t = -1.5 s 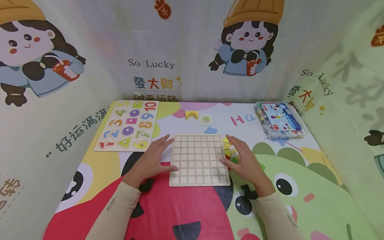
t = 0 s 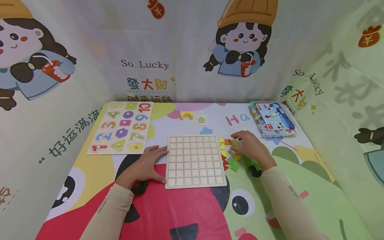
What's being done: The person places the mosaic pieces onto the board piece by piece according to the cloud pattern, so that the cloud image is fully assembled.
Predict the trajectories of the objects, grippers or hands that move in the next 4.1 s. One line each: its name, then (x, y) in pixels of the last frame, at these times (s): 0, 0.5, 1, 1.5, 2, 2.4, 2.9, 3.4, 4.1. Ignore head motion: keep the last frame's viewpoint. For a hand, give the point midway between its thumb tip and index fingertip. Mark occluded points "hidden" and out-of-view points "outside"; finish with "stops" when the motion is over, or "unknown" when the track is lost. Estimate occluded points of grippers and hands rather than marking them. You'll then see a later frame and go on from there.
orange square mosaic tile: (227, 142) (227, 142) (225, 142) (199, 145) (194, 145) stops
right hand: (231, 143) (227, 144) (225, 144) (199, 147) (193, 146) (193, 146) (193, 146) (214, 143) (235, 142)

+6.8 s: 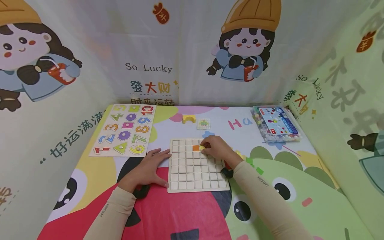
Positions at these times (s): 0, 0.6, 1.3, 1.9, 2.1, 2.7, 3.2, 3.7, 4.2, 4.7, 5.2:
yellow mosaic tile: (239, 155) (239, 155) (239, 155) (239, 155) (239, 155) (239, 155) (237, 153) (219, 152) (211, 154) stops
right hand: (200, 150) (207, 148) (241, 154) (241, 156) (241, 157) (241, 157) (238, 154) (218, 152) (211, 153) stops

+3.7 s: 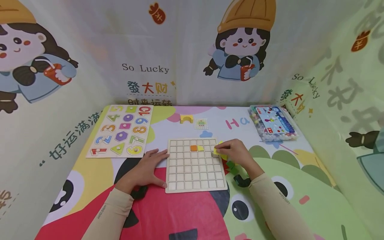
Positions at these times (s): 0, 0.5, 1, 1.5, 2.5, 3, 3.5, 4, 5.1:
yellow mosaic tile: (216, 151) (209, 153) stops
right hand: (216, 151) (208, 152) (207, 154) (207, 155) (224, 148) (243, 153) (240, 161) (239, 163) (241, 157)

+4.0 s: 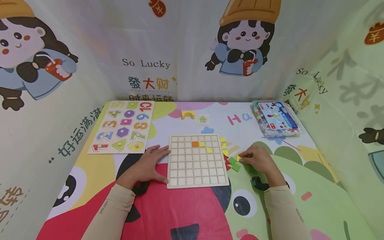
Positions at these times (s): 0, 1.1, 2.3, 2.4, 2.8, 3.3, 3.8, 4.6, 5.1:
yellow mosaic tile: (238, 158) (243, 153) (210, 156) stops
right hand: (241, 160) (243, 154) (212, 155) (212, 155) (211, 156) (210, 157) (210, 159) (231, 149) (232, 151)

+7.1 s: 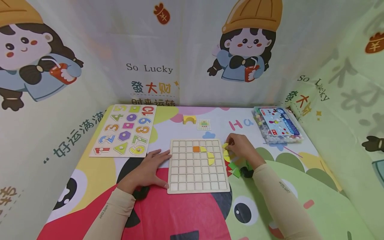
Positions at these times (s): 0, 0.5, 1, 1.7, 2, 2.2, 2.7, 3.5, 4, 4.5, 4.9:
yellow mosaic tile: (225, 145) (221, 143) (198, 147) (190, 148) stops
right hand: (227, 147) (222, 142) (199, 147) (190, 149) (190, 150) (190, 150) (192, 146) (222, 151) (228, 151) (227, 153) (228, 154)

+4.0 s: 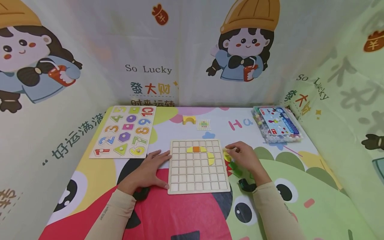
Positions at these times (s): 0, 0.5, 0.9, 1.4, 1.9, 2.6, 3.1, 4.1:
yellow mosaic tile: (226, 151) (226, 152) (226, 152) (227, 153) (218, 151) (190, 151) (183, 156) (182, 157)
right hand: (227, 150) (227, 153) (228, 153) (229, 153) (220, 150) (191, 151) (183, 155) (182, 158)

